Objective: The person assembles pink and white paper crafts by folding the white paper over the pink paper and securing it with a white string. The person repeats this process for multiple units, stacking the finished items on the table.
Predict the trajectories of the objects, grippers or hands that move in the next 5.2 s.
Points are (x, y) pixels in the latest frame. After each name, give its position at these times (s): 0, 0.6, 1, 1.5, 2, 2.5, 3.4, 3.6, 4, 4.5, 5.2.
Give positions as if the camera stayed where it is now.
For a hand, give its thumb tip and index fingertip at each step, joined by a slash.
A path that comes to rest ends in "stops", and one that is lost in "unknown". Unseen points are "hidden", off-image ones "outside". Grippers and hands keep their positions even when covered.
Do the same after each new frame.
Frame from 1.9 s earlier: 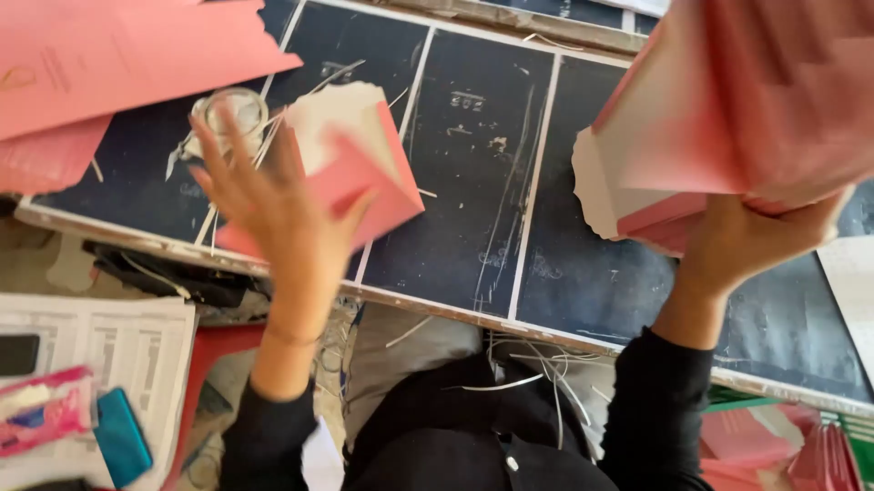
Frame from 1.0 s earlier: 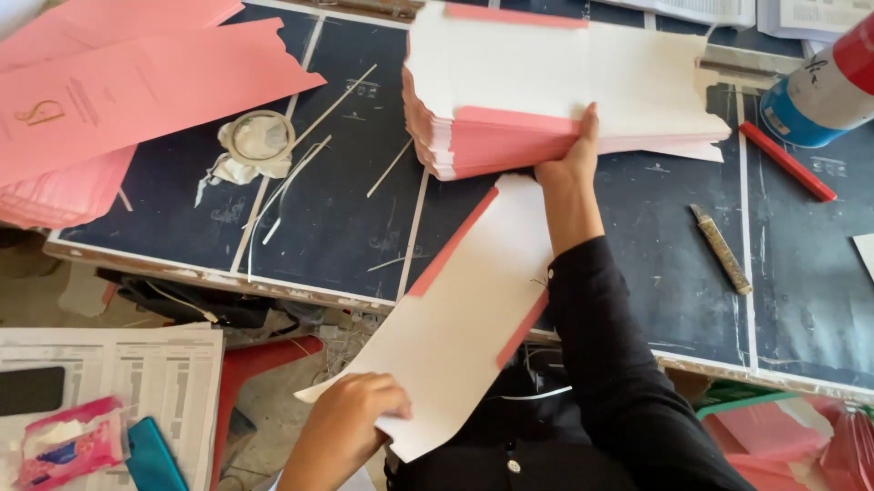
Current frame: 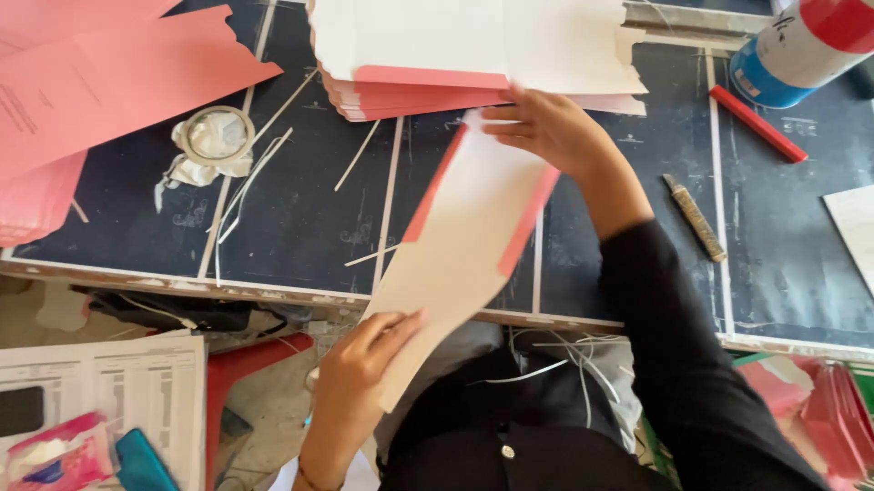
pink and white envelope blank: (457, 245) (542, 272) (486, 272) (493, 269) (488, 260) (518, 236) (542, 237) (538, 239) (540, 237) (549, 240) (589, 244)
small knife with brown handle: (695, 218) (683, 213) (777, 258) outside (863, 286) (855, 324) (580, 210) (593, 283) (589, 292) hidden hidden
bunch of thin white strips: hidden hidden hidden hidden hidden hidden hidden (632, 225) (649, 263) (817, 268) (705, 254)
left hand: (375, 356)/(425, 313) (479, 218)/(507, 206) (443, 268)/(425, 243) (456, 202)/(436, 209) (426, 284)/(413, 262) (480, 307)/(469, 303) (526, 288)/(519, 232) (529, 289)/(518, 231) (529, 290)/(513, 226) (531, 298)/(519, 232) (603, 301)/(590, 236)
right hand: (514, 84)/(494, 97) (679, 226)/(695, 194) (768, 274)/(769, 250) (861, 289)/outside (870, 284)/outside outside/(861, 289) (575, 212)/(571, 194) (589, 281)/(580, 261) (579, 300)/(571, 275) (761, 257)/(759, 231) (646, 237)/(644, 211)

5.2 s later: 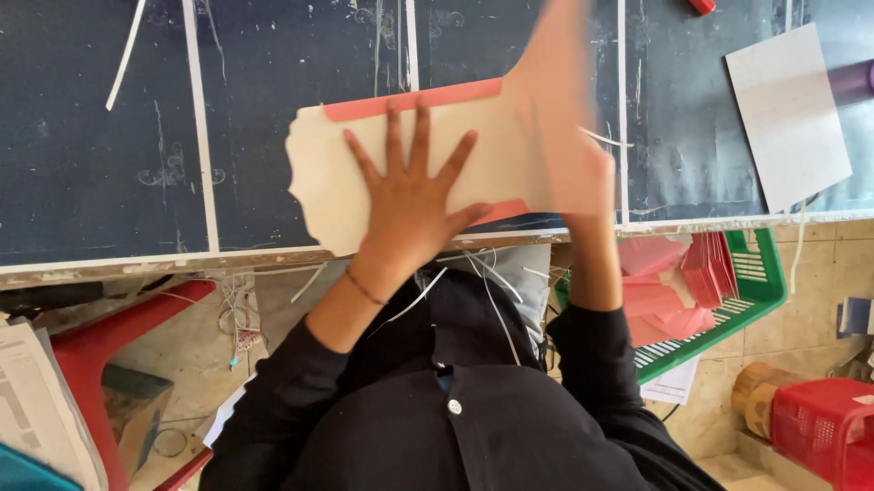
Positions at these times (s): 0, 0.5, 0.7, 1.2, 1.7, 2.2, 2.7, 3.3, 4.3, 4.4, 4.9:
pink and white envelope blank: (471, 143) (417, 159) (411, 167) (403, 169) (395, 183) (392, 182) (394, 184) (495, 191) stops
small knife with brown handle: hidden (490, 121) (489, 124) hidden hidden hidden hidden hidden (518, 225) (518, 224) (606, 182)
bunch of thin white strips: (605, 139) (539, 97) (534, 103) (513, 108) (513, 107) (513, 113) (517, 111) hidden (537, 217) (536, 219) (612, 169)
left hand: (497, 210)/(478, 129) (390, 186)/(394, 134) (352, 185)/(399, 159) (453, 178)/(459, 120) (459, 190)/(464, 115) (472, 183)/(471, 107) outside (426, 202)/(426, 186) (437, 210)/(430, 151) (437, 211)/(430, 152) (383, 223)/(413, 174)
right hand: (540, 124)/(538, 89) (492, 133)/(489, 104) (492, 134)/(489, 107) (481, 135)/(482, 109) (485, 136)/(483, 109) (482, 131)/(483, 99) (486, 138)/(481, 100) (813, 75)/(845, 43) (515, 235)/(505, 207) (514, 237)/(505, 206) (834, 140)/(797, 168)

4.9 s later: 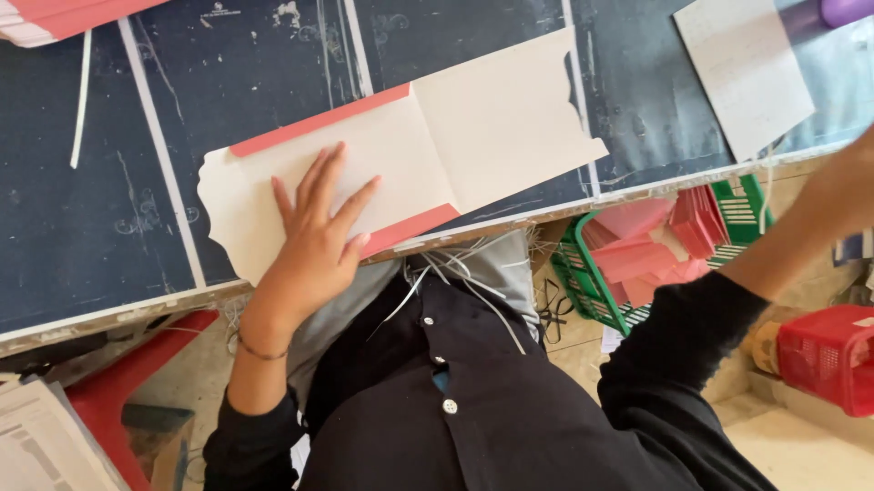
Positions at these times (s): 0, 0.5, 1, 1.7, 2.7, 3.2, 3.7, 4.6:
pink and white envelope blank: (410, 157) (425, 152) (394, 146) (391, 162) (430, 214) hidden hidden hidden
small knife with brown handle: (568, 164) (654, 105) (471, 95) hidden hidden hidden hidden hidden
bunch of thin white strips: (572, 151) (644, 87) (513, 81) (487, 92) (472, 100) (464, 104) (487, 133) hidden
left hand: (360, 235)/(381, 185) (371, 235)/(318, 158) (420, 213)/(376, 140) (310, 161)/(287, 88) (404, 220)/(390, 214) (402, 206)/(367, 149) (399, 207)/(368, 149) (373, 222)/(331, 155)
right hand: (783, 90)/(754, 120) (669, 84)/(639, 65) (476, 107)/(463, 80) (461, 114)/(451, 85) (581, 96)/(580, 78) (449, 126)/(438, 96) (463, 167)/(448, 145) unknown

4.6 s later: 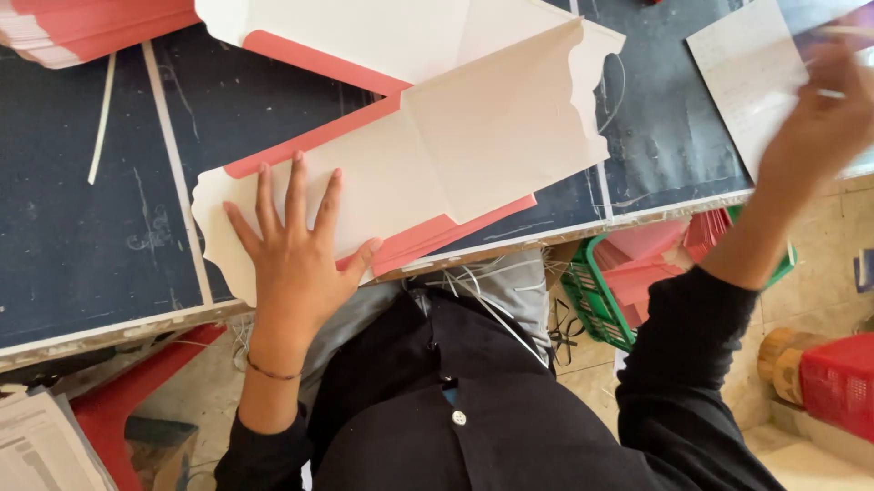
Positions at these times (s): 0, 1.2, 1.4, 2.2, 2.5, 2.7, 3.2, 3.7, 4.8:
pink and white envelope blank: (417, 161) (451, 150) (434, 167) (381, 190) (382, 189) (382, 188) (384, 188) (375, 187) (392, 175)
small knife with brown handle: hidden (643, 169) hidden hidden hidden hidden hidden hidden (583, 258)
bunch of thin white strips: hidden hidden hidden (471, 114) (472, 115) (469, 117) (478, 105) (455, 67) (569, 293)
left hand: (379, 241)/(339, 175) (409, 228)/(369, 155) (431, 222)/(392, 155) (356, 209)/(340, 220) (350, 208)/(336, 223) (349, 208)/(335, 219) (427, 194)/(408, 145) (421, 195)/(410, 146) (422, 187)/(392, 126)

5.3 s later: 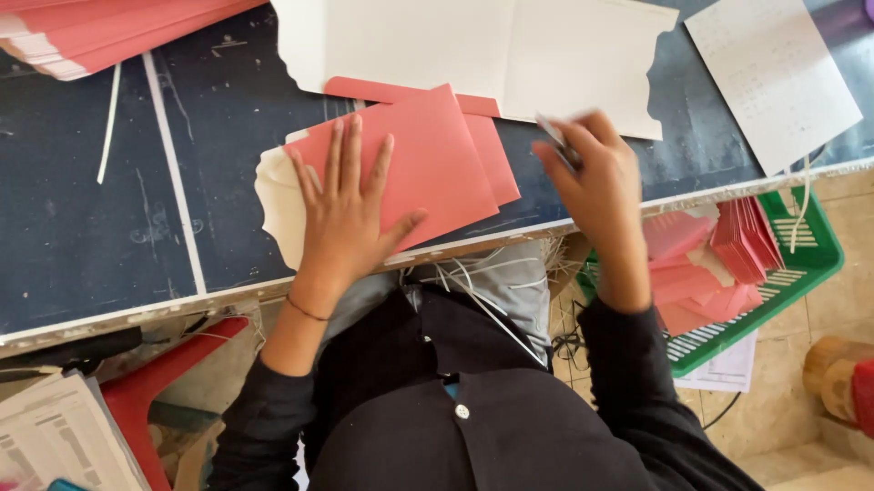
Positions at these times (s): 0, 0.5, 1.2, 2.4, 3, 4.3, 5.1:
pink and white envelope blank: (382, 177) (370, 175) (465, 118) stops
pink and white envelope blank: (485, 57) (609, 5) (399, 161) (403, 160) (400, 165) (409, 165) (409, 160)
small knife with brown handle: (561, 143) (596, 23) (436, 150) (457, 109) (483, 222) hidden (592, 129)
bunch of thin white strips: hidden hidden hidden hidden (513, 154) (689, 117) (616, 96)
left hand: (428, 214)/(390, 134) (401, 201)/(382, 166) (385, 225)/(358, 172) (379, 227)/(356, 174) (375, 228)/(351, 174) (372, 231)/(352, 177) (350, 244)/(308, 164)
right hand: (537, 146)/(551, 149) (575, 27)/(584, 29) (445, 163)/(427, 129) (451, 111)/(438, 85) (479, 232)/(464, 205) (716, 146)/(707, 157) (596, 138)/(590, 108)

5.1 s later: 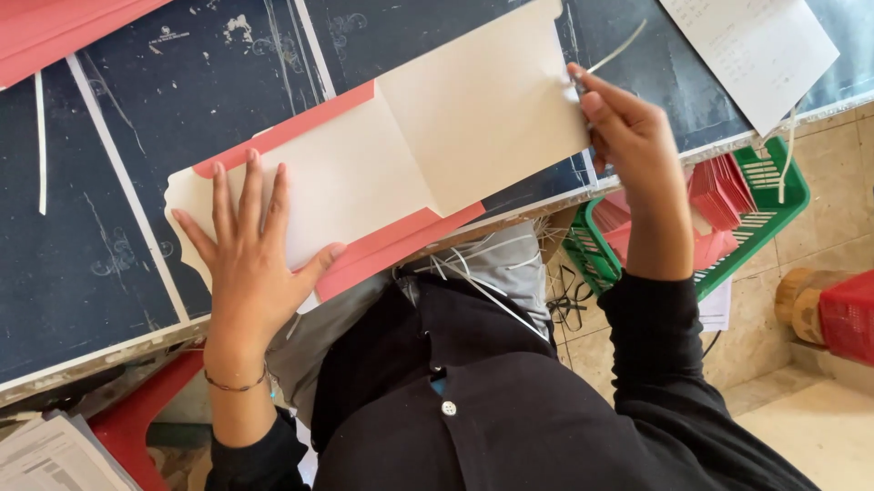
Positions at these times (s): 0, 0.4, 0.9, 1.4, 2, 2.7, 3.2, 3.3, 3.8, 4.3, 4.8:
pink and white envelope blank: (396, 150) (406, 150) (353, 157) (339, 174) (315, 193) (326, 192) (325, 188) (324, 187) (332, 197) (340, 189) (436, 230)
pink and white envelope blank: hidden hidden hidden hidden hidden hidden hidden hidden hidden (105, 107) (327, 189)
small knife with brown handle: (584, 95) (649, 124) (425, 107) (404, 117) (387, 118) (388, 124) hidden hidden hidden hidden hidden
bunch of thin white strips: (608, 57) (681, 101) (416, 100) (401, 101) (402, 98) (405, 101) (400, 105) (400, 104) (396, 101) (400, 96) (618, 55)
left hand: (341, 246)/(284, 165) (347, 245)/(289, 163) (382, 229)/(322, 156) (367, 232)/(321, 162) (260, 211)/(288, 241) (322, 220)/(305, 244) (320, 221)/(295, 202) (315, 228)/(343, 173) (235, 83)/(252, 58) (175, 122)/(164, 129) (366, 238)/(353, 227)
right hand: (590, 105)/(580, 73) (656, 125)/(625, 114) (435, 121)/(420, 87) (413, 128)/(395, 94) (398, 126)/(385, 95) (397, 130)/(388, 102) (400, 135)/(383, 104) (407, 137)/(382, 102) (407, 140)/(381, 102) (411, 142)/(382, 104) (630, 39)/outside

